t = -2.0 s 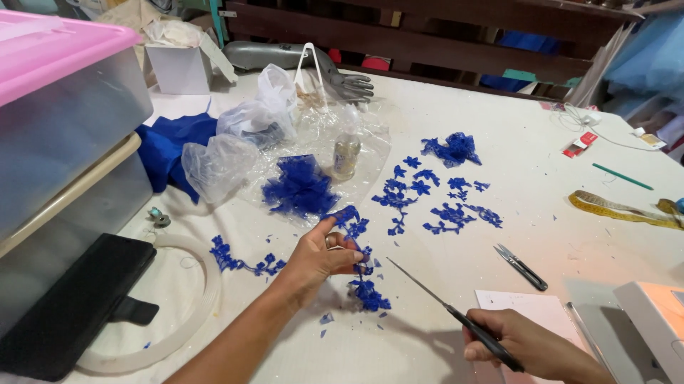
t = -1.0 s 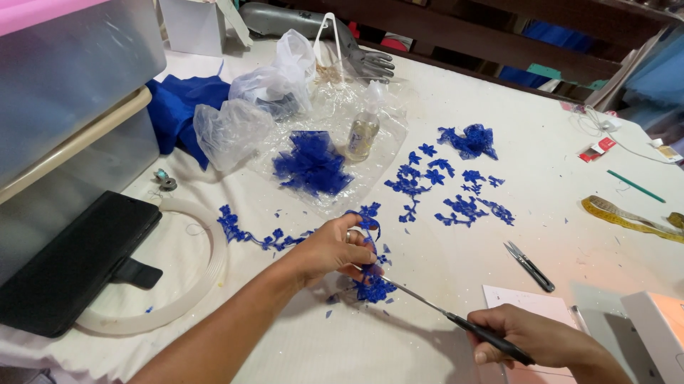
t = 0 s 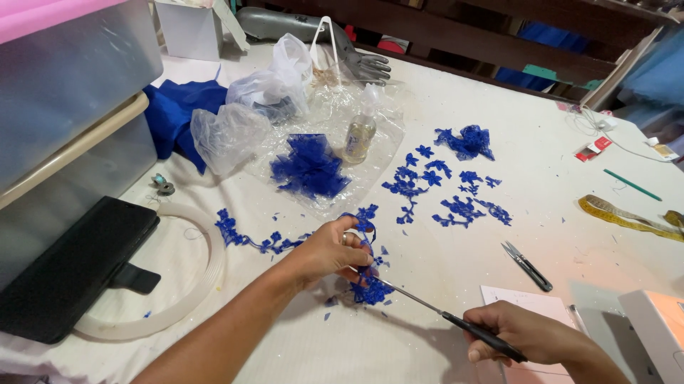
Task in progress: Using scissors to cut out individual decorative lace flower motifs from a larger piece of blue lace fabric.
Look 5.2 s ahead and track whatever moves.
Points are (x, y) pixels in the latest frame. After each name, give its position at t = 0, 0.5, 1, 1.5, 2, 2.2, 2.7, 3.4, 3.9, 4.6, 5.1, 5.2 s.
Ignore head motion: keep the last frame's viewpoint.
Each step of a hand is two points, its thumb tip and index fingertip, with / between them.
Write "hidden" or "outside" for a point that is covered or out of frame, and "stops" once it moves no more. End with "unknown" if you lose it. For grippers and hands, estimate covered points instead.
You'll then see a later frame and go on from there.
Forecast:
large black-handled scissors: (451, 318) (452, 319) (449, 318) (450, 317) (451, 313) (450, 311) (445, 306) stops
left hand: (373, 258)/(366, 225) (373, 257)/(358, 220) (375, 255)/(371, 226) (375, 252)/(356, 218) (378, 253)/(358, 219) (378, 250)/(354, 217) (378, 248)/(356, 218) (378, 248)/(363, 222) stops
right hand: (462, 356)/(485, 349) (460, 353)/(476, 350) (458, 353)/(477, 350) (455, 352)/(481, 347) (456, 347)/(483, 345) (452, 345)/(474, 343) (445, 343)/(468, 341) (439, 341)/(461, 338) (458, 306)/(449, 323) (437, 335)/(456, 336) (442, 332)/(459, 336) (439, 339)/(461, 338)

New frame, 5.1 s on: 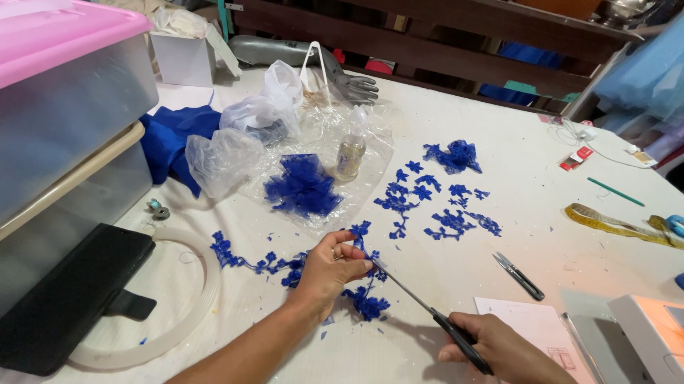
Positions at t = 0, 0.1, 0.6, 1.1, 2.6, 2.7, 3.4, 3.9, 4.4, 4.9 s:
right hand: (435, 344)/(451, 347) (432, 351)/(454, 348) (441, 348)/(453, 348) (449, 355)/(469, 353) (449, 350)/(471, 345) (449, 350)/(472, 344) (446, 349)/(476, 343) (445, 349)/(461, 350) stops

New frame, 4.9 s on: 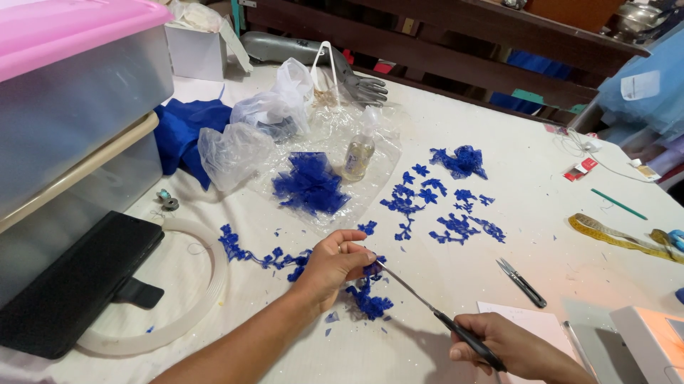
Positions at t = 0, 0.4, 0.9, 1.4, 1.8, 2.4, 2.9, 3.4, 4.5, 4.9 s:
large black-handled scissors: (441, 317) (440, 315) (452, 278) (405, 226) (410, 230) (409, 228) (433, 303) (432, 309) (437, 301) (442, 296)
left hand: (374, 256)/(366, 237) (373, 255)/(366, 237) (371, 250)/(360, 232) (370, 248)/(358, 232) (370, 252)/(356, 239) (373, 259)/(362, 246) (365, 246)/(349, 234) (365, 244)/(347, 233) (368, 249)/(354, 238) (368, 250)/(355, 241)
right hand: (447, 351)/(461, 352) (445, 351)/(462, 352) (434, 324)/(433, 311) (375, 261)/(387, 252) (382, 266)/(392, 258) (384, 259)/(396, 252) (422, 339)/(458, 333) (419, 341)/(450, 338) (448, 329)/(470, 325) (437, 318)/(474, 317)

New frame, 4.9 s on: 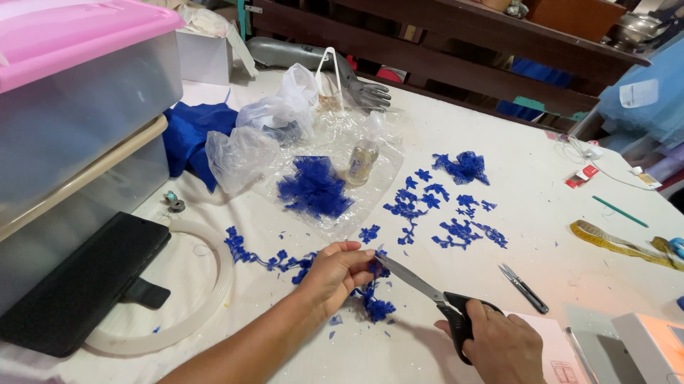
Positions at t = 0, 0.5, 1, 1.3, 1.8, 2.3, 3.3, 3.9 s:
large black-handled scissors: (445, 302) (445, 302) (442, 304) (442, 305) (454, 290) (453, 302) (464, 307) (464, 307)
long blue floral lace strip: (372, 285) (373, 285) (373, 285) (373, 285) (372, 281) (365, 274) (377, 239) (384, 234)
left hand: (372, 254)/(360, 245) (374, 255)/(360, 245) (374, 255)/(359, 245) (374, 255)/(360, 245) (372, 250)/(358, 238) (361, 238)/(349, 229) (360, 200)/(347, 193) (366, 211)/(360, 196)
right hand: (440, 323)/(476, 323) (442, 322)/(479, 321) (436, 329)/(469, 333) (455, 334)/(466, 331) (443, 319)/(469, 329) (472, 340)/(476, 323) (386, 258)/(385, 238) (410, 243)/(404, 210)

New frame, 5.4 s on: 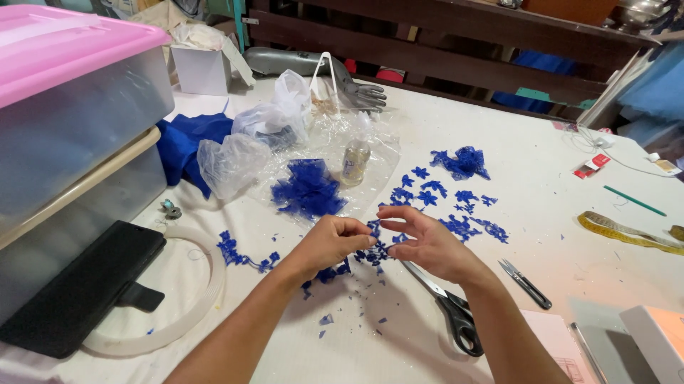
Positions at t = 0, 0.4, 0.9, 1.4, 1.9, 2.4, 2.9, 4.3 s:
long blue floral lace strip: (370, 252) (361, 280) (345, 288) (353, 282) (392, 249) (428, 243) (442, 238) (437, 219)
left hand: (368, 242)/(376, 240) (367, 278)/(386, 275) (362, 275)/(383, 275) (375, 264)/(379, 256) (373, 275)/(382, 255) (297, 271)/(296, 255) (293, 258)/(293, 257) (272, 174)/(265, 179)
right hand: (391, 258)/(377, 212) (392, 251)/(376, 224) (386, 293)/(383, 286) (372, 272)/(372, 272) (443, 231)/(434, 241) (598, 202)/(585, 206) (637, 184)/(634, 194) (627, 190)/(606, 190)

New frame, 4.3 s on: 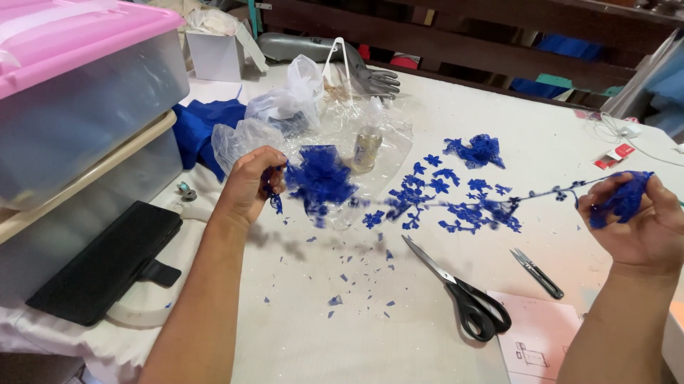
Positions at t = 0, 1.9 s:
long blue floral lace strip: (449, 206) (442, 194)
left hand: (284, 159)/(277, 164) (264, 146)/(266, 142)

